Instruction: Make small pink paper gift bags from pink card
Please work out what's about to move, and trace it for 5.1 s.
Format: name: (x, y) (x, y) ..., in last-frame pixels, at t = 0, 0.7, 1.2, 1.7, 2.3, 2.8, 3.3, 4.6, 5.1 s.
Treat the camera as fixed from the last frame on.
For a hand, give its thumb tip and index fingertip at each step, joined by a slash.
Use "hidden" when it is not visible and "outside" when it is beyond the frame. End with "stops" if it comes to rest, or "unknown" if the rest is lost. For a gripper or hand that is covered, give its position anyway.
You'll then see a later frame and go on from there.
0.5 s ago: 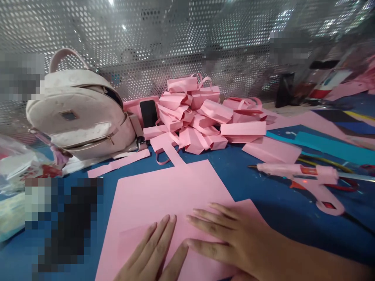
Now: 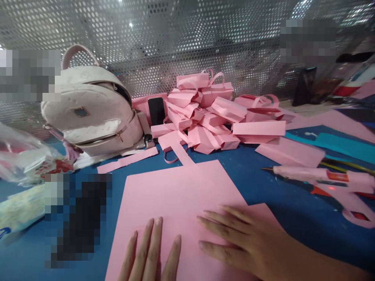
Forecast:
creased pink card sheet: (193, 242) (196, 242) (177, 216) (185, 216) (217, 211) (212, 206) (214, 210) (213, 239) (210, 240)
right hand: outside/(198, 246) outside/(200, 245) (215, 214)/(216, 220) (214, 210)/(208, 214) (184, 240)/(164, 237) (187, 237)/(165, 237) (187, 247)/(164, 238) outside/(166, 243) outside/(157, 238)

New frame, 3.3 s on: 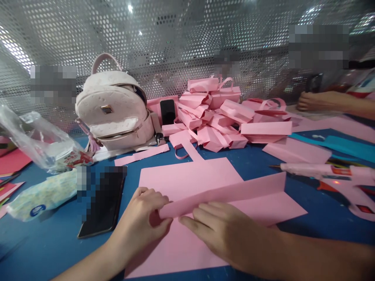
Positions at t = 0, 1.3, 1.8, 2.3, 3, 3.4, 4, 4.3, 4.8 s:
creased pink card sheet: (226, 198) (226, 222) (223, 222) (220, 226) (199, 206) (195, 204) (199, 223) (198, 246) (218, 237)
left hand: (166, 214)/(167, 219) (173, 248)/(180, 226) unknown
right hand: (202, 229)/(181, 221) (195, 274)/(183, 225) (188, 256)/(174, 221) (242, 260)/(227, 205) (230, 208)/(222, 208) (242, 205)/(258, 220) (253, 208)/(268, 232) (249, 215)/(280, 244) (252, 208)/(256, 223)

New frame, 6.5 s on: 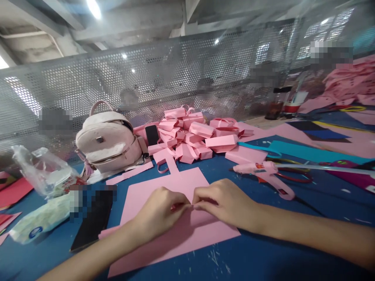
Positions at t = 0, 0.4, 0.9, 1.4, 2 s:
creased pink card sheet: (176, 219) (176, 207) (176, 216) (176, 227) (165, 213)
left hand: (184, 205)/(190, 215) (153, 212)/(160, 216) (163, 243)/(166, 221) (156, 232)/(163, 219) (141, 212)/(151, 210)
right hand: (195, 203)/(197, 209) (219, 185)/(211, 193) (182, 252)/(168, 215) (219, 230)/(207, 192) (182, 205)/(179, 207)

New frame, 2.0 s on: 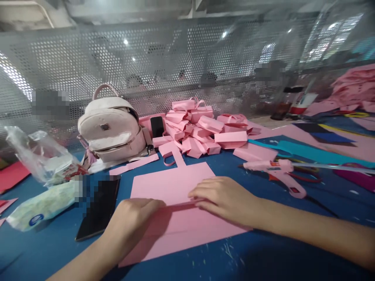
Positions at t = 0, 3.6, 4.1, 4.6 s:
creased pink card sheet: (179, 207) (182, 195) (191, 199) (188, 201)
left hand: (155, 205)/(164, 203) (182, 210)/(186, 209) (180, 216)/(184, 215) unknown

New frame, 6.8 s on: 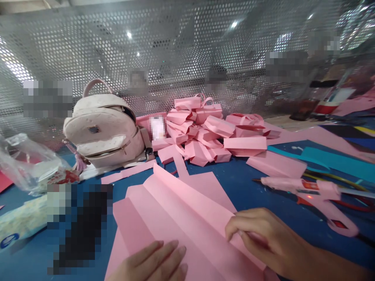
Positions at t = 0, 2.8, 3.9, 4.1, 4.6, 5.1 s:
creased pink card sheet: (185, 230) (192, 255) outside (199, 278) outside (202, 275)
left hand: outside/(184, 257) outside outside outside outside outside
right hand: (233, 230)/(230, 243) (245, 234)/(230, 246) outside outside outside (243, 260)/(262, 268)

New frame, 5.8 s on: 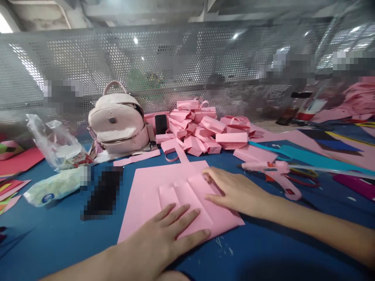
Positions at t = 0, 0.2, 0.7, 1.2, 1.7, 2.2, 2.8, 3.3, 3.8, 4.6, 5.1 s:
creased pink card sheet: (190, 209) (185, 208) (182, 200) (181, 199) (181, 200) (182, 201) (185, 207) (183, 210) (187, 215) (188, 206) (188, 212)
left hand: outside/(208, 231) (185, 249)/(206, 226) (180, 223)/(198, 217) (180, 221)/(195, 215) (179, 222)/(197, 216) (179, 223)/(197, 218) (165, 233)/(185, 229) (140, 259)/(162, 255) (165, 248)/(184, 241) (205, 243)/(239, 221) unknown
right hand: (206, 195)/(205, 183) (199, 221)/(181, 193) (197, 230)/(175, 193) (195, 228)/(175, 194) (194, 226)/(176, 193) (194, 207)/(178, 190) (195, 205)/(179, 194) (195, 209)/(178, 195) (197, 209)/(179, 196) (201, 197)/(183, 190) (200, 198)/(182, 192)

